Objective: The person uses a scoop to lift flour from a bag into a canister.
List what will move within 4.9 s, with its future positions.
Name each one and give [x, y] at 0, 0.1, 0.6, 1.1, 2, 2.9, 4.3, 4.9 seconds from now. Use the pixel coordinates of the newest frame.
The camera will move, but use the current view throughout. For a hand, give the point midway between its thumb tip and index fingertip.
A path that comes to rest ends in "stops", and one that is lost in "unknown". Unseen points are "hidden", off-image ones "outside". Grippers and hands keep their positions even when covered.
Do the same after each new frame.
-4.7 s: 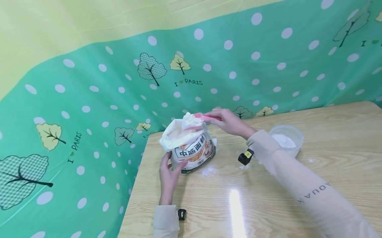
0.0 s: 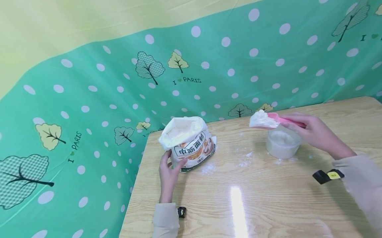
pink plastic scoop: [272, 120] [274, 120] [283, 122] [293, 126] [305, 129] [305, 131] [303, 129] [302, 129]
right hand: [283, 122] [285, 123] [295, 124] [307, 128] [319, 131] [317, 133] [312, 130] [312, 131]

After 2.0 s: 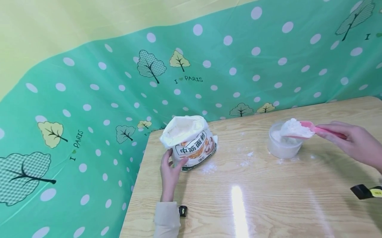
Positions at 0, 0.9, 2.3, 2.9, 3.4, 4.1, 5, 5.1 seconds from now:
right hand: [321, 131] [320, 133] [315, 130] [314, 130] [313, 129] [318, 128] [319, 124] [317, 122]

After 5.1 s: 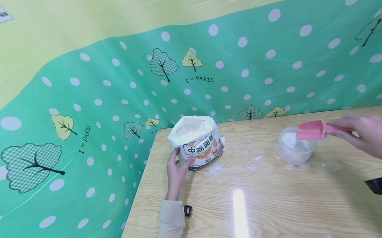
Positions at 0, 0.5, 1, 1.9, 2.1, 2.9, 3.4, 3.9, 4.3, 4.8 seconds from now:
pink plastic scoop: [318, 130] [299, 120] [282, 114] [253, 110] [246, 110] [217, 112] [209, 115] [201, 120] [203, 121] hidden
right hand: [332, 128] [311, 121] [291, 115] [258, 111] [252, 110] [223, 113] [212, 115] [203, 121] [208, 122] [203, 121]

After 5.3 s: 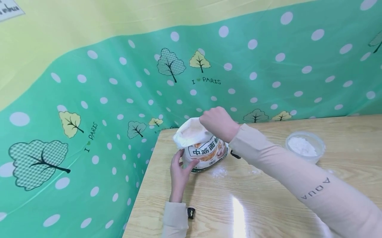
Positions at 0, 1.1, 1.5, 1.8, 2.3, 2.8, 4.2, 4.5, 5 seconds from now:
right hand: [207, 124] [204, 123] [202, 122] [200, 121] [198, 124] [196, 128] [207, 131] stops

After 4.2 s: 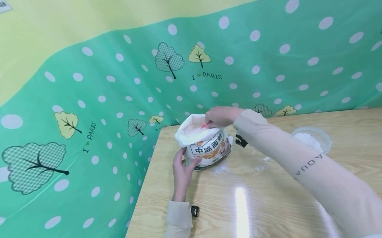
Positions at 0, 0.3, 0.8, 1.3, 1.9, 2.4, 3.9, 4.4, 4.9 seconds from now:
pink plastic scoop: [206, 124] [205, 125] [204, 126] [203, 126] [202, 126] [201, 127] [209, 122] [210, 121] [214, 120]
right hand: [208, 128] [208, 130] [208, 130] [206, 128] [205, 126] [201, 128] [213, 119] [216, 118] [219, 117]

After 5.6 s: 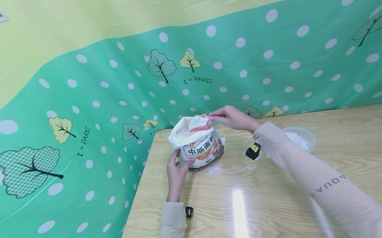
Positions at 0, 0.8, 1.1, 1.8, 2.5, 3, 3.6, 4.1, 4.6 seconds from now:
pink plastic scoop: [204, 122] [210, 118] [214, 117] [224, 116] [233, 117] [238, 117] [248, 116] [258, 114] [269, 114]
right hand: [208, 119] [216, 116] [220, 115] [230, 114] [240, 116] [247, 116] [257, 114] [268, 114] [280, 114]

